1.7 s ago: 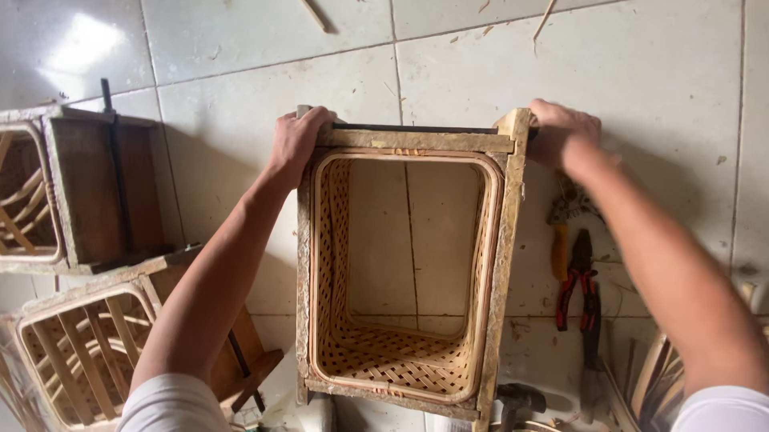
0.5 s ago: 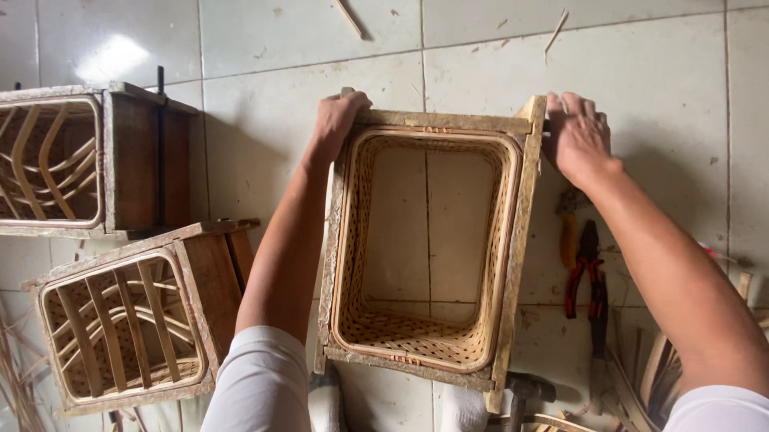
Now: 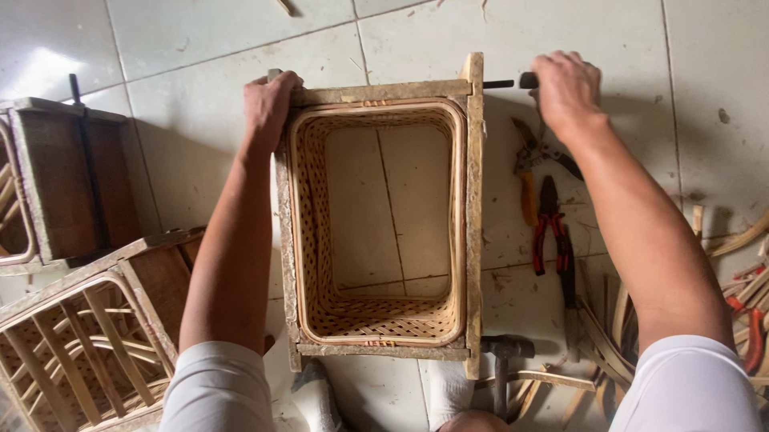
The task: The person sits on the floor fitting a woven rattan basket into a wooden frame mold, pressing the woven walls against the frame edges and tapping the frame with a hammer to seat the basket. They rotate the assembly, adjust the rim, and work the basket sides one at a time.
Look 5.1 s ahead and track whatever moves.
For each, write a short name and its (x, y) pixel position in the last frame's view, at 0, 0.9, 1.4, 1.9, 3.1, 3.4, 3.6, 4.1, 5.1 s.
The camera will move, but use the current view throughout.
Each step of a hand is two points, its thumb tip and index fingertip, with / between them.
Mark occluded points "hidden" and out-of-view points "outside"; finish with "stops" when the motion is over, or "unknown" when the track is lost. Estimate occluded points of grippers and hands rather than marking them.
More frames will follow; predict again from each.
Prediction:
wooden frame mold: (380, 218) (373, 218) (376, 218) (395, 220) (369, 211) (369, 211) (374, 216) (375, 210) (409, 213)
black socket wrench: (531, 80) (575, 121) stops
left hand: (297, 80)/(300, 86) (292, 71)/(300, 73) (293, 69)/(301, 70) (306, 69)/(314, 58) (270, 169)/(276, 169) (315, 350)/(292, 306) (323, 336)/(315, 321) (318, 328)/(313, 324) (361, 322)/(350, 308)
right hand: (544, 84)/(537, 75) (492, 62)/(472, 67) (496, 62)/(478, 66) (517, 62)/(495, 62) (475, 353)/(465, 331) (485, 329)/(488, 326) (480, 318)/(482, 308) (502, 321)/(505, 330) (539, 318)/(557, 322)

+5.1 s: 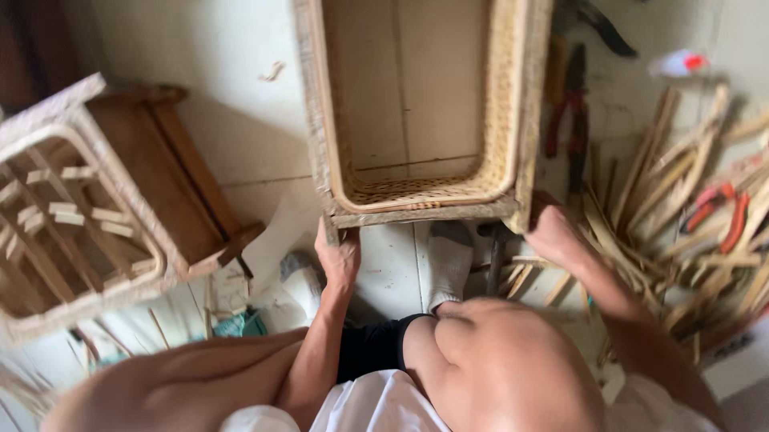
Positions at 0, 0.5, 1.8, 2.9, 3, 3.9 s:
wooden frame mold: (421, 84) (373, 78) (393, 92) (433, 102) (440, 106) (424, 105)
metal hammer: (497, 242) (497, 242) (497, 242) (472, 233) (505, 217) (502, 282)
left hand: (353, 218)/(342, 205) (339, 222)/(320, 207) (336, 239)/(324, 226) (369, 189)/(350, 164) (368, 191)/(350, 165) (355, 201)/(338, 181)
right hand: (526, 221)/(542, 225) (516, 199)/(516, 212) (449, 358)/(453, 323) (488, 266)/(493, 235) (508, 243)/(517, 212) outside/(430, 406)

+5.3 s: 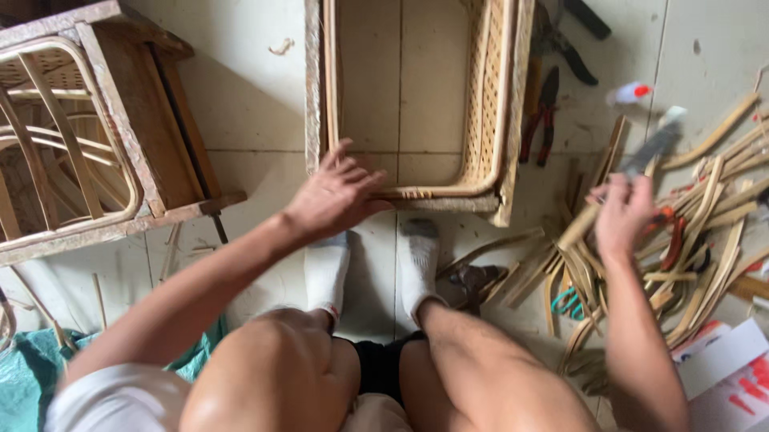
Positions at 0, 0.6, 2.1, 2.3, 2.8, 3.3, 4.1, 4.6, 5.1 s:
wooden frame mold: (415, 96) (401, 40) (411, 67) (413, 72) (417, 67) (413, 77) (401, 88) stops
wooden-handled knife: (625, 174) outside hidden (533, 166) stops
bent rattan strip: hidden hidden hidden hidden (352, 58) (435, 131) (487, 236) (335, 46) hidden
left hand: (388, 208)/(384, 176) (375, 102)/(332, 39) (351, 137)/(326, 79) (354, 130)/(326, 77) (353, 96)/(327, 52) (357, 80)/(321, 40) (329, 177)/(343, 159) (198, 36)/(218, 33) (372, 102)/(319, 38)
right hand: (617, 173)/(614, 175) outside (508, 147)/(544, 110) (442, 93)/(446, 70) (352, 34)/(333, 51) (534, 45)/(469, 100) (629, 32)/(538, 86) (511, 99)/(520, 70) (479, 138)/(531, 81)

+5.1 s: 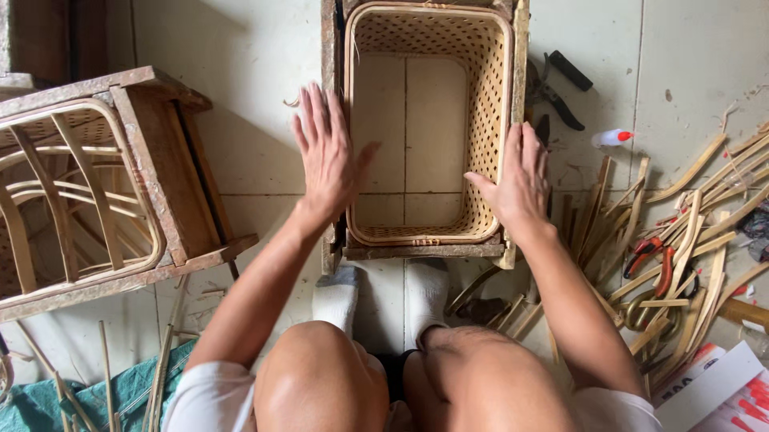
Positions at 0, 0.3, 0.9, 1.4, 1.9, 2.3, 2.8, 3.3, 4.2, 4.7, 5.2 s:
woven rattan basket: (428, 124) (428, 126) (436, 122) (463, 128) (470, 90) (406, 50) (324, 24) (262, 39) outside outside hidden
left hand: (378, 145)/(330, 90) (351, 157)/(338, 107) (353, 171)/(337, 116) (374, 138)/(350, 67) (357, 160)/(320, 100) (330, 144)/(302, 93) (288, 126)/(247, 76) (306, 127)/(327, 121) (235, 71)/(214, 41) outside outside
right hand: (478, 176)/(525, 125) (497, 156)/(519, 117) (521, 157)/(538, 103) (561, 127)/(583, 58) (622, 67)/outside (556, 9)/outside (476, 76)/(487, 30) (449, 83)/outside outside (576, 187)/(583, 153) (534, 316)/(553, 301)

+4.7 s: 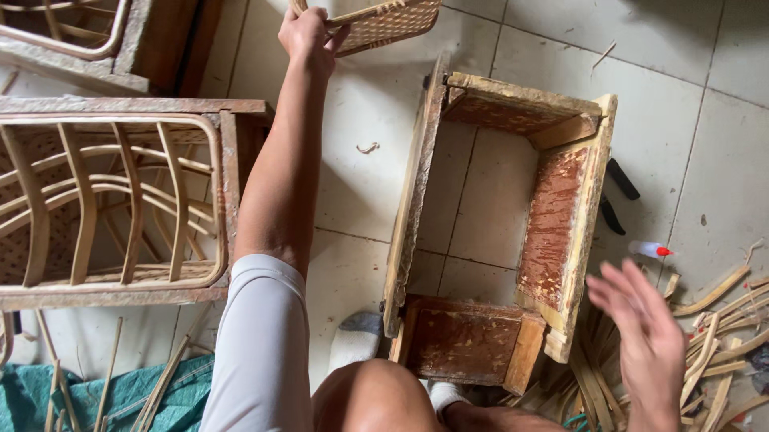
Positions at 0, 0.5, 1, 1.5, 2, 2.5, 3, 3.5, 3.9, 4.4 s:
wooden frame mold: (499, 216) (499, 216) (499, 216) (483, 236) (476, 218) (470, 228) (463, 231) (466, 245) stops
left hand: (323, 15)/outside outside (368, 318)/(380, 320) (375, 334)/(377, 317) (417, 292)/(425, 274) (412, 312)/(424, 279) (369, 293)/(354, 255) (377, 290)/(361, 255) (389, 304)/(363, 253) (408, 314)/(414, 287)
right hand: (620, 296)/(629, 264) (532, 396)/(554, 384) (501, 368)/(490, 370) (551, 330)/(523, 329) (505, 324)/(520, 318) (499, 319)/(522, 314) (487, 319)/(508, 324) (487, 327)/(513, 328) (487, 330)/(503, 326) (481, 328)/(494, 319)

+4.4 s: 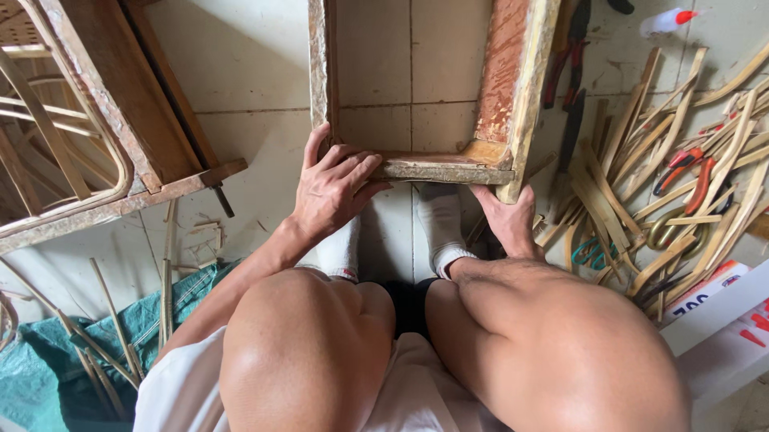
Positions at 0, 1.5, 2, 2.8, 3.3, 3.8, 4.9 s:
wooden frame mold: (423, 84) (415, 66) (415, 58) (433, 69) (400, 84) (396, 82) (382, 89)
left hand: (385, 185)/(380, 151) outside unknown
right hand: (473, 182)/(487, 171) outside outside outside outside outside outside

